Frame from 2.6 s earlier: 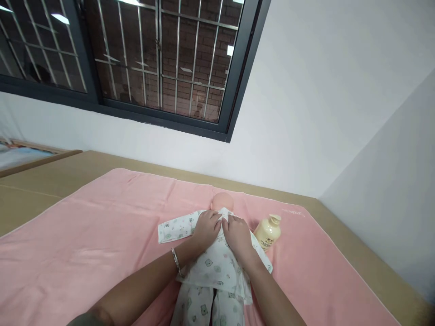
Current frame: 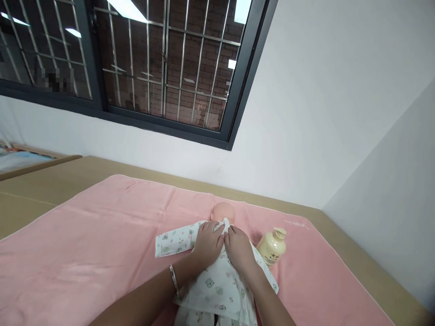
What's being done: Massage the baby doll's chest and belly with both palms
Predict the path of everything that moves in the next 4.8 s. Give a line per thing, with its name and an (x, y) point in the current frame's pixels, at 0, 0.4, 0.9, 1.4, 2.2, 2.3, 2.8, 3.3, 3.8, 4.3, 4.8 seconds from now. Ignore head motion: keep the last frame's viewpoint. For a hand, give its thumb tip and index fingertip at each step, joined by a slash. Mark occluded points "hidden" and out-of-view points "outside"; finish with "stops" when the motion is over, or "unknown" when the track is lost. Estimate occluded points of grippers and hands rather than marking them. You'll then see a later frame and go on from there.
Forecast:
left hand: (221, 234)/(226, 228) (220, 233)/(221, 226) (219, 233)/(216, 228) (220, 235)/(225, 232) (219, 233)/(224, 227) (219, 233)/(225, 229) (218, 233)/(224, 225) (218, 233)/(219, 230) (218, 231)/(219, 225) (213, 229)/(214, 218) (214, 228)/(216, 220)
right hand: (227, 232)/(224, 234) (227, 232)/(228, 231) (228, 234)/(230, 234) (226, 236)/(225, 234) (228, 232)/(227, 231) (228, 232)/(226, 232) (227, 231)/(226, 229) (227, 231)/(228, 232) (229, 230)/(229, 225) (221, 235)/(223, 219) (219, 238)/(219, 223)

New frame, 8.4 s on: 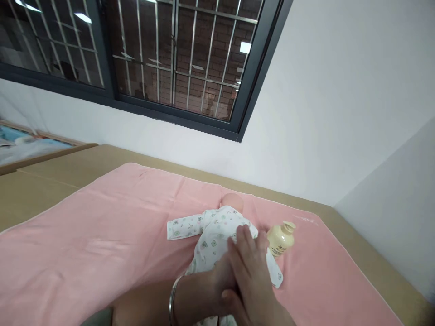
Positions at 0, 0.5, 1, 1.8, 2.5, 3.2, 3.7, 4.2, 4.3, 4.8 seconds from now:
baby doll in white patterned pajamas: (222, 256) (222, 256) (227, 262) stops
left hand: (248, 236)/(268, 237) (227, 203)/(252, 205) (228, 215)/(230, 210) (226, 218)/(226, 212) (229, 219)/(230, 214) (227, 218)/(228, 216) (227, 218)/(227, 214) (228, 219)/(227, 215) (228, 218)/(227, 214) (225, 221)/(227, 215)
right hand: (220, 292)/(228, 242) (223, 264)/(234, 224) (232, 225)/(232, 212) (233, 224)/(234, 220) (232, 223)/(237, 220) (234, 224)/(236, 215) (234, 225)/(233, 213) (232, 225)/(238, 216) (232, 224)/(238, 215) (232, 226)/(239, 219)

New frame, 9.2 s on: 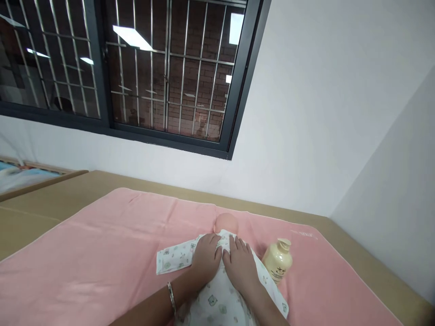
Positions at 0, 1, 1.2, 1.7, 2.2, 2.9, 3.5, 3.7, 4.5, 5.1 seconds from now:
left hand: (218, 245)/(222, 239) (219, 245)/(224, 244) (218, 245)/(222, 239) (219, 246)/(223, 241) (218, 245)/(222, 237) (218, 245)/(222, 237) (216, 243)/(221, 237) (214, 242)/(219, 235) (215, 241)/(221, 237) (221, 236)/(223, 238)

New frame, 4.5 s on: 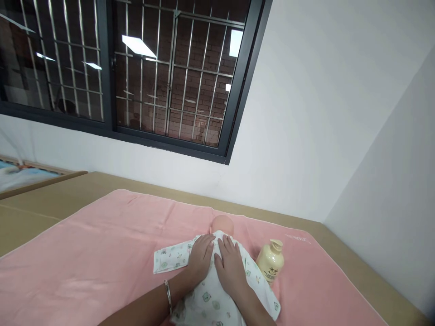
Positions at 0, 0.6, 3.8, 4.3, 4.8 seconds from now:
baby doll in white patterned pajamas: (215, 292) (214, 293) (211, 305) (211, 297) (212, 294)
left hand: (211, 242)/(217, 238) (217, 237)/(218, 239) (202, 199)/(221, 202) (197, 215)/(207, 216) (188, 216)/(200, 216)
right hand: (220, 253)/(218, 236) (223, 255)/(223, 237) (216, 215)/(219, 205) (213, 247)/(215, 237) (220, 246)/(228, 238)

